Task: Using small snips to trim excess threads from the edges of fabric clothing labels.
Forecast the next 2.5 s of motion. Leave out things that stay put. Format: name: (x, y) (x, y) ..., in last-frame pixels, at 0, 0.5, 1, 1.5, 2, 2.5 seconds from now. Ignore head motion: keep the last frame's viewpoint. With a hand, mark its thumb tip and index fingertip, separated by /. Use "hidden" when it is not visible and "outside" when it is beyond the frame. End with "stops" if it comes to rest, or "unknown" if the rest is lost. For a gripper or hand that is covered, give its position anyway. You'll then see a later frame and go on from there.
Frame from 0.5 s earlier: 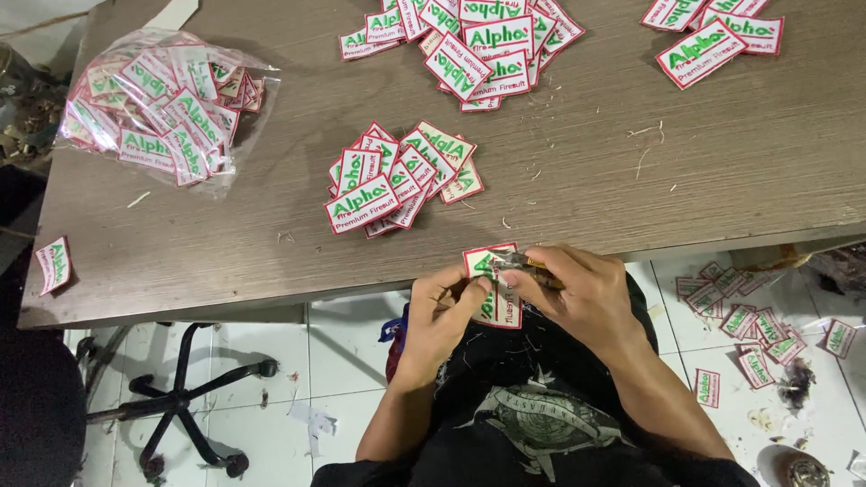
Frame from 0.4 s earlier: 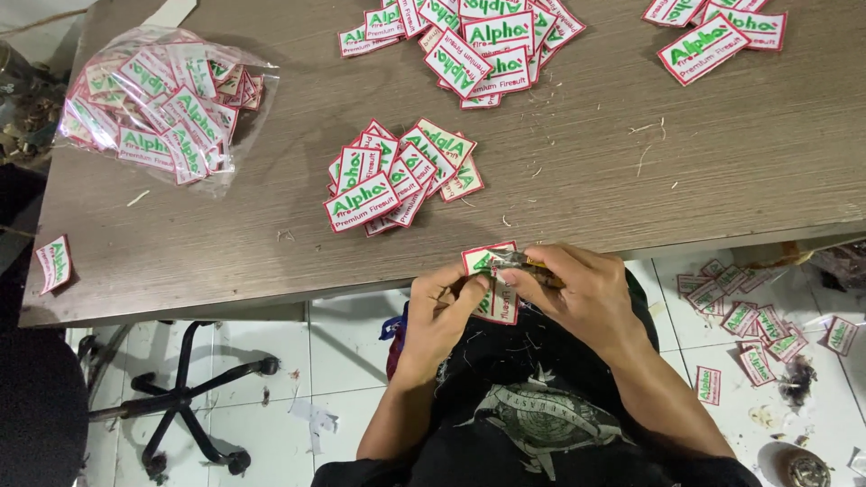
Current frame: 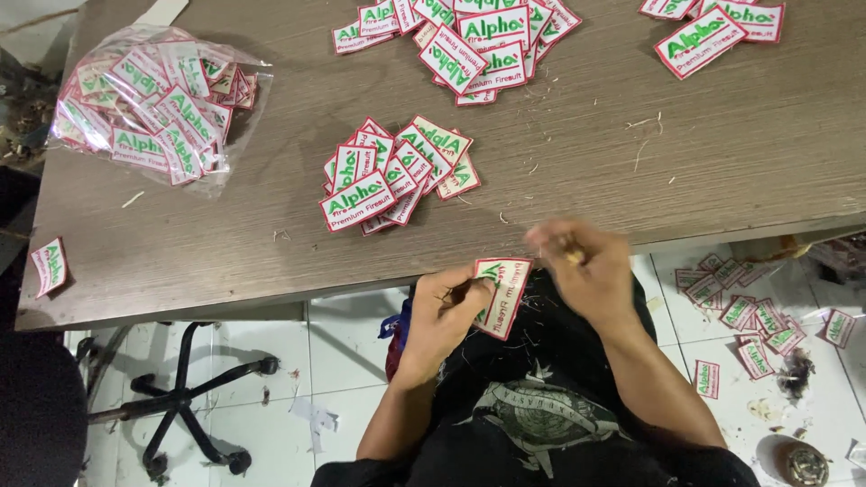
red-bordered Alpha fabric label: (497, 296) (503, 257) (492, 254) (490, 258) (493, 263) (489, 236)
small yellow-handled thread snips: (568, 250) (555, 257) (535, 253) (538, 257) (535, 260) (518, 295)
left hand: (487, 284)/(496, 291) (508, 277)/(504, 260) (487, 269)/(488, 250) (487, 272)/(484, 254) (504, 278)/(495, 265) (481, 268)/(485, 287)
right hand: (530, 238)/(530, 234) (515, 247)/(519, 247) (519, 261)/(531, 238) (530, 261)/(537, 246) (528, 261)/(530, 253) (512, 269)/(504, 258)

